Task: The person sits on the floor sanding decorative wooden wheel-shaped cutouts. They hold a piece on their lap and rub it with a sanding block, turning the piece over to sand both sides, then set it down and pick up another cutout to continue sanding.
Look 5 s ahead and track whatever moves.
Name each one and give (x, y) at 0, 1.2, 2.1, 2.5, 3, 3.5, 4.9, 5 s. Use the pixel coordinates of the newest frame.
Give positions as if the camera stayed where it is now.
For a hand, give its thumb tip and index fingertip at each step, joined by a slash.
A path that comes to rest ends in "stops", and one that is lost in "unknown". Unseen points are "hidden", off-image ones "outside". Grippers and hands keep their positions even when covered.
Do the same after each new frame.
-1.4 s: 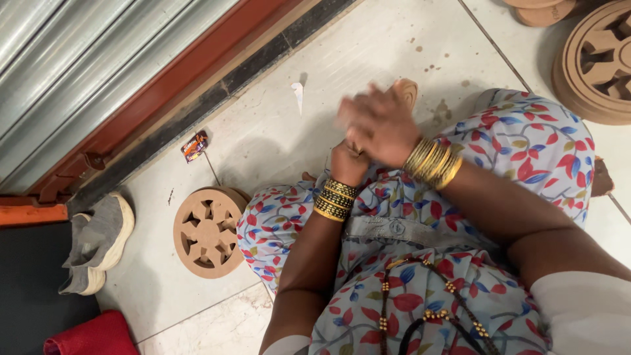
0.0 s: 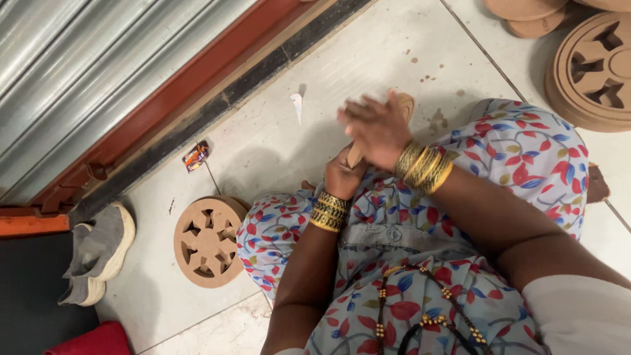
round wooden wheel cutout: (383, 128) (365, 132) (364, 136) (369, 139) (379, 133) (365, 142) (372, 122) (373, 122)
small sandpaper piece: hidden hidden (372, 87) (381, 88) (391, 90) hidden hidden hidden
left hand: (365, 159)/(361, 144) (355, 161)/(352, 144) (354, 164)/(351, 144) (372, 173)/(366, 152) (363, 172)/(362, 149) (361, 170)/(362, 150) (366, 161)/(361, 137) (363, 162)/(359, 140)
right hand: (359, 124)/(351, 105) (351, 124)/(343, 107) (370, 90)/(363, 92) (365, 103)/(355, 94) (393, 75)/(382, 77) (358, 121)/(352, 106) (343, 145)/(333, 126) (342, 143)/(332, 125)

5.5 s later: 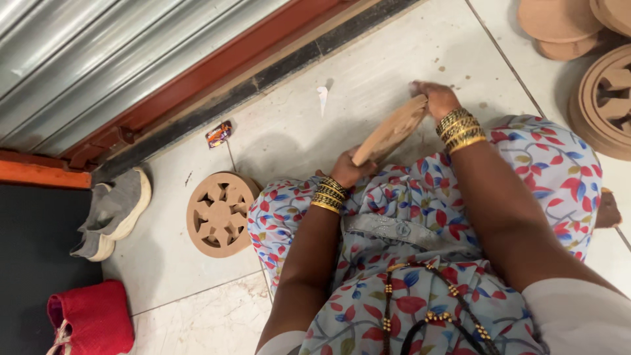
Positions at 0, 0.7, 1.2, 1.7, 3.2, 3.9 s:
round wooden wheel cutout: (390, 131) (389, 136) (372, 143) (383, 131) (385, 137) (382, 138)
left hand: (376, 166)/(376, 146) (372, 166)/(373, 151) (369, 161)/(370, 144) (378, 163)/(372, 150) (367, 154)/(366, 141) (369, 156)/(366, 142)
right hand: (417, 79)/(408, 79) (420, 96)/(411, 96) (377, 106)/(368, 100) (374, 114)/(367, 104) (412, 97)/(407, 102) (391, 94)/(382, 91)

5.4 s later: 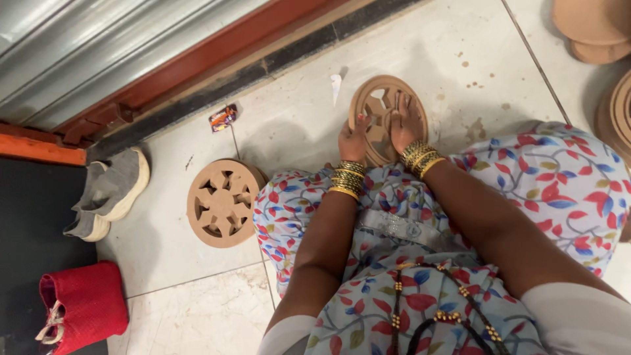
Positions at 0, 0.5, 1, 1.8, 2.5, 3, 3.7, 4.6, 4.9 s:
small sandpaper piece: hidden (371, 114) (380, 107) (395, 96) (382, 111) (420, 103) (405, 124) (396, 122) (394, 125)
right hand: (382, 115)/(388, 95) (378, 116)/(382, 92) (373, 111)/(375, 86) (395, 103)/(401, 86) (387, 115)/(389, 104) (428, 95)/(423, 84) (407, 117)/(406, 112) (408, 138)/(403, 110) (406, 139)/(399, 113)

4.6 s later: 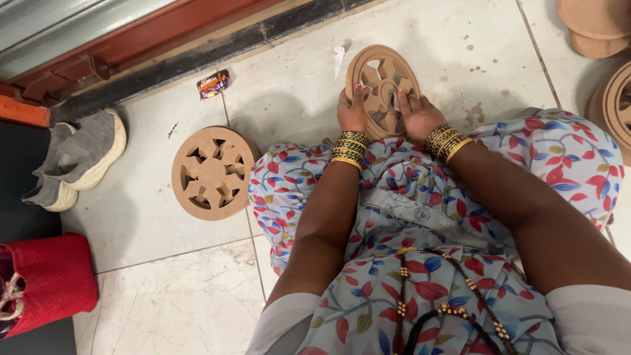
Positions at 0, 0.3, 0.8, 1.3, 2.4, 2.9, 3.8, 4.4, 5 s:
small sandpaper piece: (396, 102) (394, 105) (395, 102) (402, 93) (405, 86) (407, 80) (378, 118) (412, 125) (412, 116)
left hand: (358, 80)/(357, 78) (358, 81)/(358, 79) (361, 81)/(360, 78) (370, 84)/(367, 80) (377, 94)/(367, 85) (377, 94)/(369, 84) (364, 88)/(362, 83) (367, 85)/(364, 77) (374, 102)/(350, 73)
right hand: (407, 119)/(404, 89) (404, 120)/(400, 93) (400, 124)/(397, 90) (398, 108)/(397, 106) (404, 95)/(408, 77) (402, 88)/(406, 67) (393, 125)/(396, 106) (415, 137)/(420, 132) (421, 114)/(417, 111)

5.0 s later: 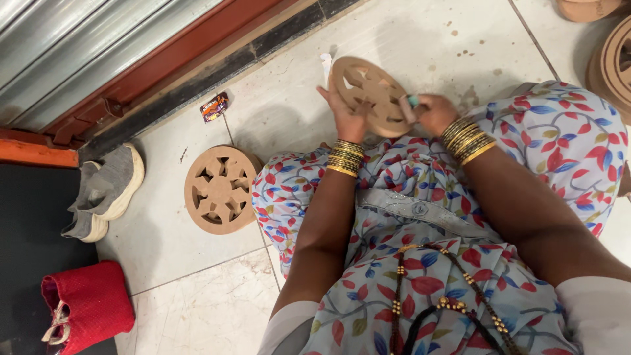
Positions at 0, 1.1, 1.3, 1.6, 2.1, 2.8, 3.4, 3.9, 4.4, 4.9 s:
round wooden wheel cutout: (372, 97) (384, 96) (385, 95) stops
small sandpaper piece: (408, 107) (389, 98) (389, 93) (378, 78) (383, 70) (417, 72) (374, 54) (406, 53) stops
left hand: (365, 100)/(339, 76) (360, 108)/(353, 83) (362, 108)/(355, 83) (366, 110)/(356, 83) (371, 113)/(362, 83) (372, 112)/(364, 82) (370, 117)/(366, 84) (371, 114)/(365, 83) (372, 116)/(361, 85) (369, 115)/(360, 85)
right hand: (416, 105)/(413, 102) (391, 111)/(388, 85) (391, 105)/(390, 82) (385, 100)/(383, 76) (395, 80)/(396, 69) (407, 76)/(416, 68) (394, 70)/(388, 40) (399, 86)/(410, 47) (380, 89)/(372, 64) (374, 95)/(368, 73)

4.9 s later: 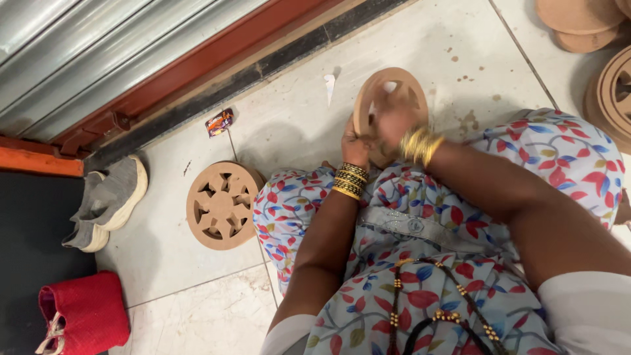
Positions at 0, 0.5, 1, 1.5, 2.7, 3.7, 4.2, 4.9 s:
round wooden wheel cutout: (390, 116) (389, 115) (388, 112) (381, 116) (288, 100) (215, 205) stops
small sandpaper piece: (406, 76) (405, 75) hidden hidden (411, 120) (385, 116) (404, 125) hidden
round wooden wheel cutout: (619, 95) (619, 95) (619, 95) (619, 95) (619, 95) (619, 95) (619, 95) outside
left hand: (370, 136)/(362, 106) (368, 136)/(361, 106) (365, 126)/(362, 102) (355, 115)/(351, 106) (286, 120)/(259, 109) (339, 147)/(325, 128) (404, 134)/(400, 124) (405, 185)/(415, 176)
right hand: (376, 118)/(370, 97) (396, 89)/(391, 87) (375, 111)/(375, 82) (400, 152)/(398, 140) (409, 126)/(411, 118) (400, 113)/(388, 98) (409, 106)/(410, 114) (585, 116)/(617, 109)

